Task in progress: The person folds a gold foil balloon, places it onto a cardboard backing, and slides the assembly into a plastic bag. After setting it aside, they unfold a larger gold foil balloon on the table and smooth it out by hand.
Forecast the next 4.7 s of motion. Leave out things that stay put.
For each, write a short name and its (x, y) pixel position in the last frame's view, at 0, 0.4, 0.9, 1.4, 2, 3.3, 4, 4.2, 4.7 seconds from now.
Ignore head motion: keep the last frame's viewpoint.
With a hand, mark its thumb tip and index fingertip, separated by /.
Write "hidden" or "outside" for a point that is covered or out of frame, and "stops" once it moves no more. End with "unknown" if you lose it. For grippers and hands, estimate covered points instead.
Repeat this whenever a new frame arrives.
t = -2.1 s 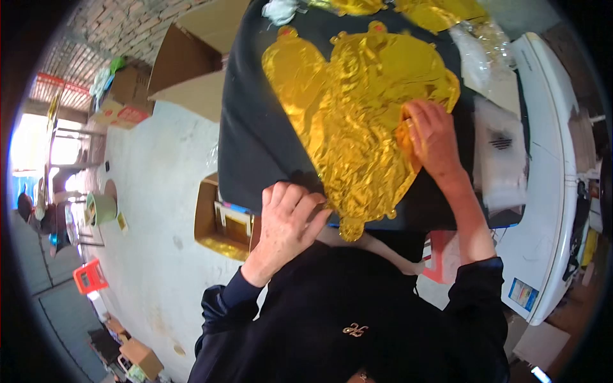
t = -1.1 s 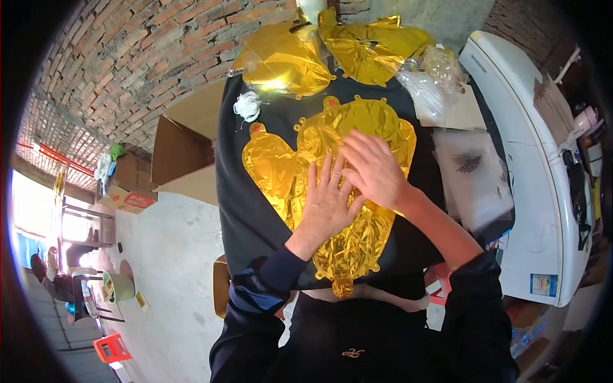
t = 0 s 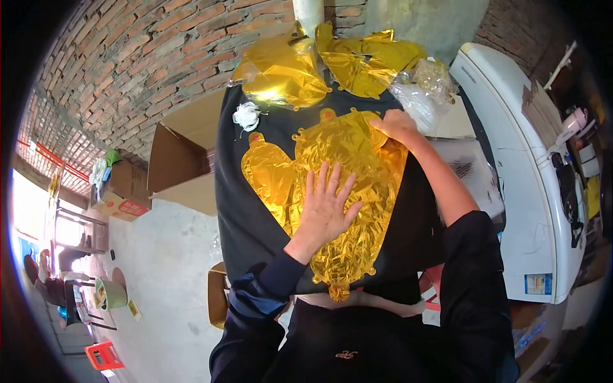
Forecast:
right hand: (373, 124)/(386, 123) (367, 113)/(374, 113) (363, 112)/(364, 112) (360, 146)/(356, 144) (354, 147)/(350, 136) (354, 151)/(360, 148) (354, 152)/(362, 147) (354, 151)/(362, 147) (349, 153)/(353, 141)

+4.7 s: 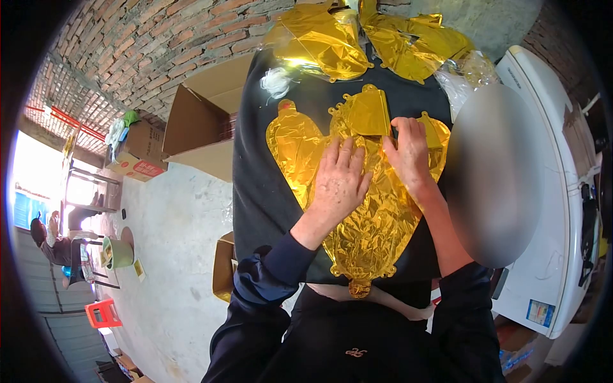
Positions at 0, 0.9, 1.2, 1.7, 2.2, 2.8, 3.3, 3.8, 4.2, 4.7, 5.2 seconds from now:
left hand: (367, 173)/(361, 148) (367, 174)/(360, 148) (368, 174)/(361, 148) (371, 168)/(367, 139) (381, 126)/(388, 107) (380, 126)/(385, 106) (381, 125)/(382, 102) (381, 126)/(382, 104) (382, 124)/(381, 101) (380, 107)/(379, 87) (341, 160)/(345, 140)
right hand: (387, 138)/(394, 125) (386, 142)/(388, 138) (387, 142)/(388, 135) (386, 144)/(387, 135) (391, 145)/(389, 138) (403, 139)/(394, 131) (400, 165)/(395, 158) (392, 153)/(390, 143) (392, 151)/(391, 147) (393, 152)/(392, 148) (393, 145)/(390, 139)

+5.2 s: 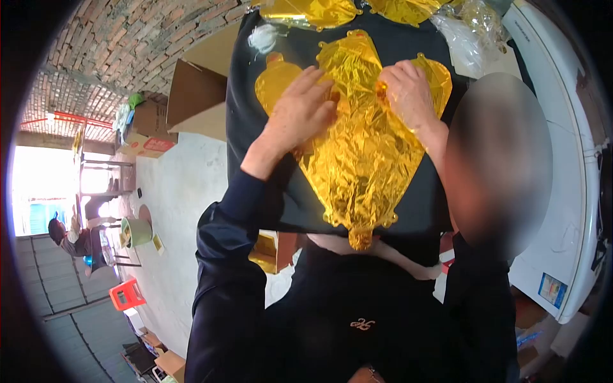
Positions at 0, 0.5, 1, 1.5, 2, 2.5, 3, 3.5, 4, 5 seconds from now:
left hand: (329, 102)/(331, 82) (270, 133)/(259, 118) (281, 120)/(272, 124) (300, 111)/(294, 116) (316, 109)/(316, 108) (334, 105)/(338, 93) (331, 88)/(327, 68) (343, 91)/(338, 67) (345, 91)/(339, 67) (344, 89)/(334, 62)
right hand: (386, 86)/(382, 79) (383, 86)/(373, 72) (353, 98)/(349, 73) (353, 101)/(349, 77) (354, 102)/(349, 77) (362, 105)/(351, 81) (362, 104)/(354, 83) (363, 107)/(356, 89) (370, 85)/(370, 75) (373, 86)/(381, 80)

